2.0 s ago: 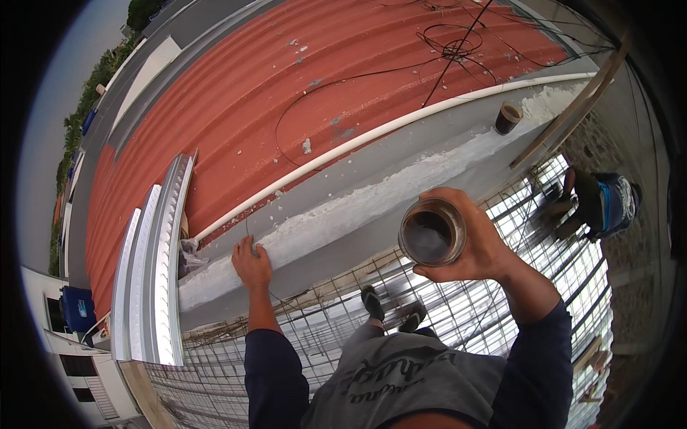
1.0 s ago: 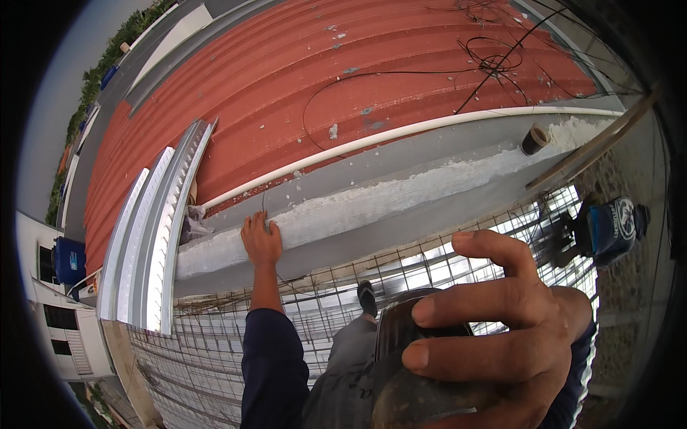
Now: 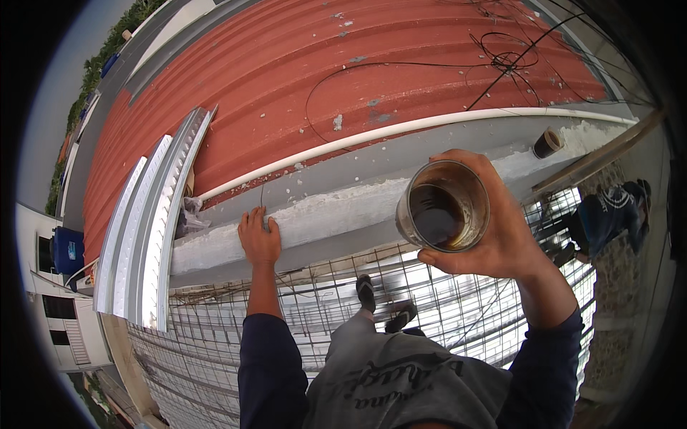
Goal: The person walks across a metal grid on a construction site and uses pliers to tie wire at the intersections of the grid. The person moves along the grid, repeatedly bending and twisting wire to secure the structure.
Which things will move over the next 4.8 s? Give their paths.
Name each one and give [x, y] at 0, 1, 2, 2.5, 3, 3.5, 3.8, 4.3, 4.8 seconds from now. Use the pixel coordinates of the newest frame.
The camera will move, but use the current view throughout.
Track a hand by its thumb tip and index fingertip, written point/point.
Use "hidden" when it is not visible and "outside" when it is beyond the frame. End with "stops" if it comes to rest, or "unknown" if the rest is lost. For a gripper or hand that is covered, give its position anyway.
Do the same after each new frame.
clear plastic cup of coffee: [441, 208] [422, 139] stops
thin piece of tie wire: [262, 199] [267, 196] [268, 199] [271, 204] [307, 335] [323, 392] [297, 400] [300, 396] [361, 346]
left hand: [269, 220]/[262, 209] [274, 218]/[267, 207] [273, 218]/[266, 208] [274, 221]/[279, 213] [309, 344]/[313, 342] [330, 396]/[337, 391] [297, 406]/[304, 402] [292, 399]/[297, 395] [350, 355]/[351, 351]
right hand: [427, 260]/[436, 159] [417, 152]/[431, 125] [436, 179]/[456, 149] [424, 356]/[428, 363] [311, 339]/[310, 330] [309, 392]/[317, 390] [285, 395]/[290, 393] [300, 394]/[302, 394] [377, 340]/[370, 345]

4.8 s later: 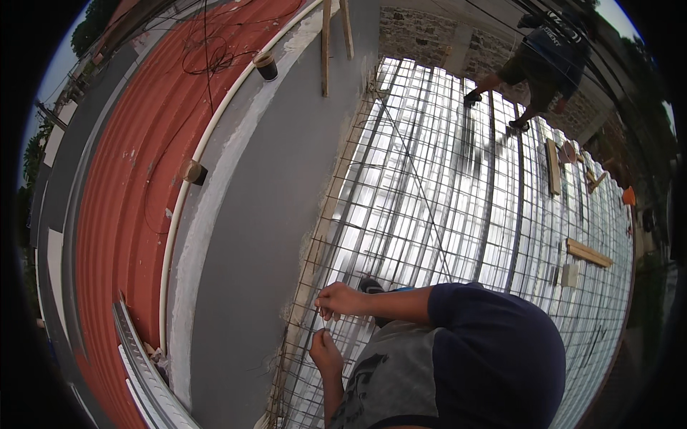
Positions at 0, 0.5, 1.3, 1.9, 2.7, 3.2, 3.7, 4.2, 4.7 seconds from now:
thin piece of tie wire: [320, 321] [315, 274] [257, 294] [280, 292] [302, 290] [323, 304] [321, 316] [329, 363] outside
left hand: [325, 335]/[325, 332] [311, 278]/[317, 280] [255, 305]/[266, 305] [279, 304]/[284, 302] [298, 299]/[303, 297] [320, 312]/[322, 312] [325, 328]/[325, 322] [343, 381]/[344, 375] outside
right hand: [317, 303]/[322, 312] [318, 266]/[318, 271] [254, 283]/[258, 283] [281, 290]/[285, 284] [307, 290]/[305, 283] [329, 301]/[335, 295] [332, 308]/[321, 303] [316, 351]/[316, 347] outside

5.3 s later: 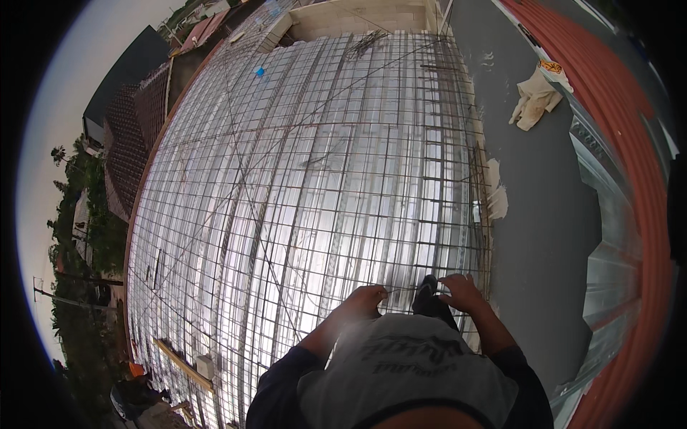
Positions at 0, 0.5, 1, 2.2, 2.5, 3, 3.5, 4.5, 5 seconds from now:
thin piece of tie wire: [412, 290] [395, 230] [360, 147] [395, 46] [401, 38] hidden hidden hidden hidden
black-handled pliers with orange band: hidden hidden hidden [538, 42] [538, 42] [538, 42] [548, 60] [413, 35] [407, 17]
left hand: [383, 302]/[384, 299] [385, 232]/[387, 233] [352, 150]/[358, 158] [362, 60]/[363, 63] [375, 49]/[374, 52] [381, 43]/[379, 48] [389, 55]/[386, 60] [355, 51]/[358, 53] [369, 50]/[367, 56]
right hand: [442, 294]/[442, 281] [405, 229]/[405, 231] [365, 141]/[366, 146] [411, 38]/[413, 43] [418, 25]/[421, 30] [527, 33]/[535, 33] [544, 60]/[551, 61] [411, 31]/[416, 34] [405, 11]/[408, 16]

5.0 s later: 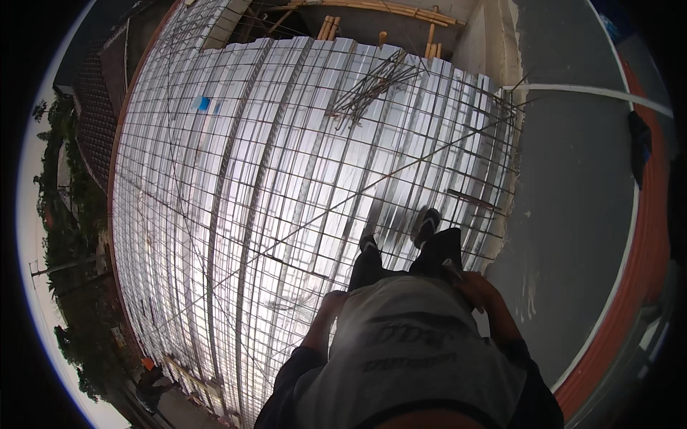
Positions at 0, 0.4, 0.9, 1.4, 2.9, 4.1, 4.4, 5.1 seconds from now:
thin piece of tie wire: hidden hidden hidden hidden [409, 148] [405, 161] [405, 155] [410, 166]
black-handled pliers with orange band: [456, 275] [484, 264] [479, 301] [495, 296] [406, 194] stops
left hand: [351, 299]/[348, 296] [370, 309]/[370, 308] [349, 320]/[352, 318] [348, 305]/[347, 303] [377, 153]/[376, 154] [394, 160]/[395, 162] [388, 156]/[390, 152] [396, 166]/[395, 167]
right hand: [455, 286]/[456, 284] [481, 274]/[487, 276] [468, 309]/[466, 307] [476, 299]/[475, 299] [380, 168]/[383, 160] [415, 167]/[418, 167] [420, 161]/[424, 164] [424, 164]/[427, 165]

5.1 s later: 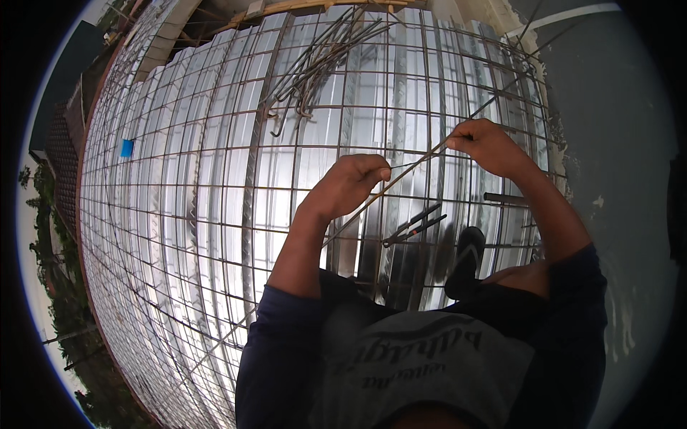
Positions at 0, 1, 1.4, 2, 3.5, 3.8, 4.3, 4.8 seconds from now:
thin piece of tie wire: [418, 161] [398, 171] [385, 194] [388, 207] [383, 207] [384, 205] [381, 205] [387, 201]
left hand: [382, 171]/[382, 173] [376, 158]/[376, 172] [358, 168]/[358, 173] [373, 203]/[373, 200] [375, 198]/[377, 192] [375, 196]/[373, 193] [374, 192]/[372, 191] [379, 199]/[378, 193]
right hand: [450, 148]/[453, 151] [434, 189]/[425, 186] [413, 209]/[408, 206] [395, 217]/[394, 218] [387, 210]/[386, 209] [386, 210]/[387, 211] [383, 212]/[384, 213] [394, 208]/[398, 210]

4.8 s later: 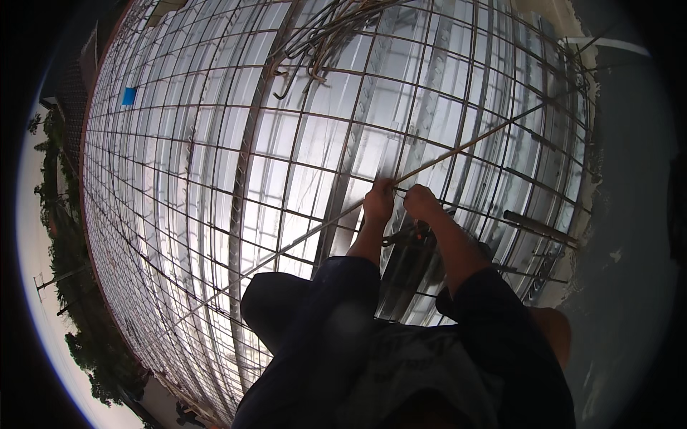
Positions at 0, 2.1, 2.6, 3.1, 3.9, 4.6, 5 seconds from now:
thin piece of tie wire: [399, 190] [328, 248] [328, 248] [400, 197] [374, 204] [401, 187] [396, 189]
black-handled pliers with orange band: [413, 233] [413, 233] [413, 233] [413, 233] [416, 250] [441, 188] [430, 183]
right hand: [406, 201]/[410, 204] [321, 304]/[314, 263] [332, 300]/[326, 273] [410, 197]/[408, 193] [427, 262]/[434, 260] [457, 204]/[450, 191] [445, 196]/[445, 190]

